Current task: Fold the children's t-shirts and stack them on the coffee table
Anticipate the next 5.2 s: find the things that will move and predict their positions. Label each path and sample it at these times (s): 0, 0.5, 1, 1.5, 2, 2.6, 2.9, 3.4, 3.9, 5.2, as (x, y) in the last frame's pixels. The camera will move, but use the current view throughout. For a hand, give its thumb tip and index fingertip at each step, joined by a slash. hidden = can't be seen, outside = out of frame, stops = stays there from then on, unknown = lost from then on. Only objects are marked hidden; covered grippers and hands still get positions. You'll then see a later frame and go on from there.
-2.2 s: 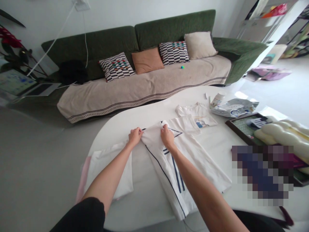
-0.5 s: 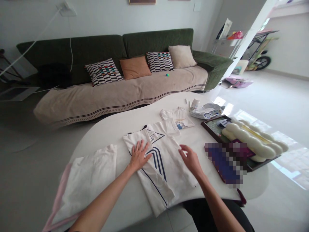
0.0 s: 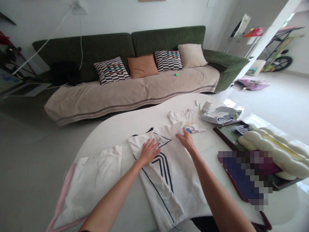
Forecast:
white number 7 jersey with navy trim: (170, 173) (164, 178) (166, 180) (161, 177) (160, 173) (159, 180) (162, 210) (155, 169) (156, 168) (163, 171)
left hand: (159, 148)/(159, 142) (143, 143)/(146, 141) (143, 143)/(145, 141) (142, 140)/(141, 138) (162, 144)/(159, 133) outside/(179, 223) outside (142, 153)/(143, 151) (142, 152)/(138, 147) (155, 191)/(157, 196)
right hand: (175, 137)/(174, 134) (171, 170)/(164, 158) (195, 195)/(191, 192) (183, 193)/(178, 188) (175, 197)/(170, 180) (206, 215)/(185, 199) outside (164, 152)/(163, 148) (168, 150)/(169, 145) (193, 167)/(198, 160)

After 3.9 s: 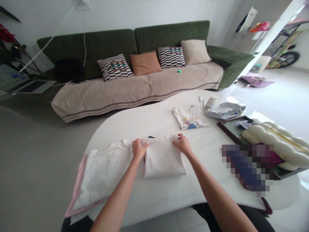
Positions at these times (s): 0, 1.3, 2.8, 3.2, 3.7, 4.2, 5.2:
white number 7 jersey with navy trim: (164, 157) (171, 159) (175, 153) (185, 171) (201, 105) (195, 113) (198, 120)
left hand: (149, 144)/(144, 140) (163, 179)/(165, 183) unknown
right hand: (174, 143)/(175, 138) (199, 156)/(203, 151) (186, 146)/(187, 147) (195, 167)/(187, 159) (210, 111)/(207, 105) (207, 118)/(208, 110) (181, 185)/(177, 172)

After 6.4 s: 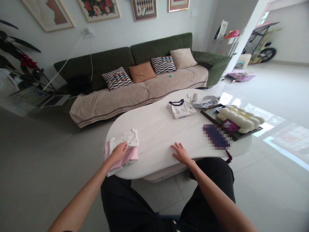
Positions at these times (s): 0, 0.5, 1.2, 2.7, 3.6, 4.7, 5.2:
white t-shirt with pink print: (124, 140) (158, 139) (153, 129) (154, 102) (165, 135) (168, 140) (169, 139)
left hand: (128, 147)/(128, 150) (135, 131)/(135, 131) unknown
right hand: (175, 155)/(172, 146) (170, 140)/(168, 135) (176, 139)/(179, 140) (196, 60)/(190, 63) (204, 144)/(202, 144) (159, 164)/(155, 161) (161, 170)/(155, 166)

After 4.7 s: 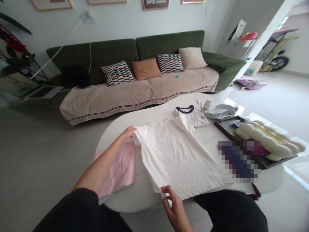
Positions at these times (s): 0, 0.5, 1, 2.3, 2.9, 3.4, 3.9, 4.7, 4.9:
white t-shirt with pink print: (174, 157) (177, 157) (173, 161) (184, 158) (182, 158) (177, 160) (176, 160) (178, 163) (178, 160)
right hand: (165, 201)/(159, 195) (167, 212)/(159, 206) (150, 226)/(148, 206) (185, 190)/(185, 185) (219, 165)/(221, 162) (192, 166)/(186, 164) (188, 193)/(176, 178) (210, 178)/(206, 179) (208, 190)/(203, 184)

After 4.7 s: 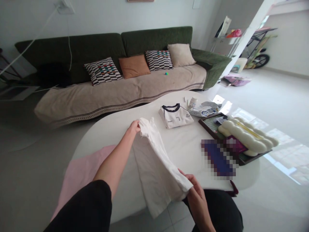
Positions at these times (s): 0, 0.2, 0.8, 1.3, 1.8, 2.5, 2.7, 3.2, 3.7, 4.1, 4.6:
white t-shirt with pink print: (157, 168) (158, 164) (155, 162) (153, 163) (152, 166) (146, 184) (147, 162) (150, 161) (150, 160) (147, 161) (149, 164)
left hand: (143, 120)/(144, 118) (146, 116)/(148, 115) (141, 130)/(142, 128) (160, 172)/(163, 160) (147, 213)/(161, 195) (137, 211)/(148, 204) (136, 148)/(140, 149) (134, 147)/(132, 143) (148, 164)/(147, 152) (144, 154)/(141, 143) (140, 176)/(136, 168)
right hand: (188, 183)/(184, 184) (185, 196)/(181, 190) (175, 202)/(162, 193) (175, 194)/(170, 175) (189, 196)/(171, 188) (169, 195)/(164, 191) (155, 144)/(155, 145) (161, 143)/(160, 140) (159, 135)/(157, 135) (147, 152)/(145, 143) (145, 203)/(145, 175)

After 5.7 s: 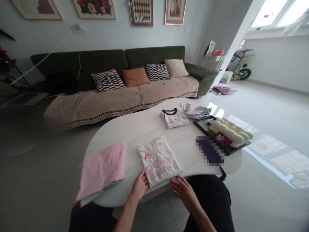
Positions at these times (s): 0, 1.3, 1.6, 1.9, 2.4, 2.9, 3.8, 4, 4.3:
white t-shirt with pink print: (159, 162) (177, 111) (175, 115) stops
pink t-shirt: (102, 169) (102, 169) (102, 169) (102, 169) (101, 174) (123, 165) (158, 144) (157, 143) (157, 135)
plain white t-shirt: (92, 198) (92, 198) (92, 198) (92, 198) (92, 198) (98, 174) (110, 171) (104, 172) (103, 170)
left hand: (145, 169)/(149, 169) (168, 110)/(168, 108) (168, 116)/(167, 116) (170, 122)/(165, 119) (121, 165)/(119, 160) (139, 177)/(136, 165) (96, 172)/(93, 168) (119, 160)/(117, 153) (146, 140)/(148, 136)
right hand: (179, 177)/(177, 175) (183, 109)/(183, 105) (182, 114)/(182, 110) (179, 115)/(179, 110) (170, 130)/(170, 127) (151, 181)/(147, 168) (167, 157)/(165, 155) (161, 158)/(159, 160) (166, 128)/(165, 131)

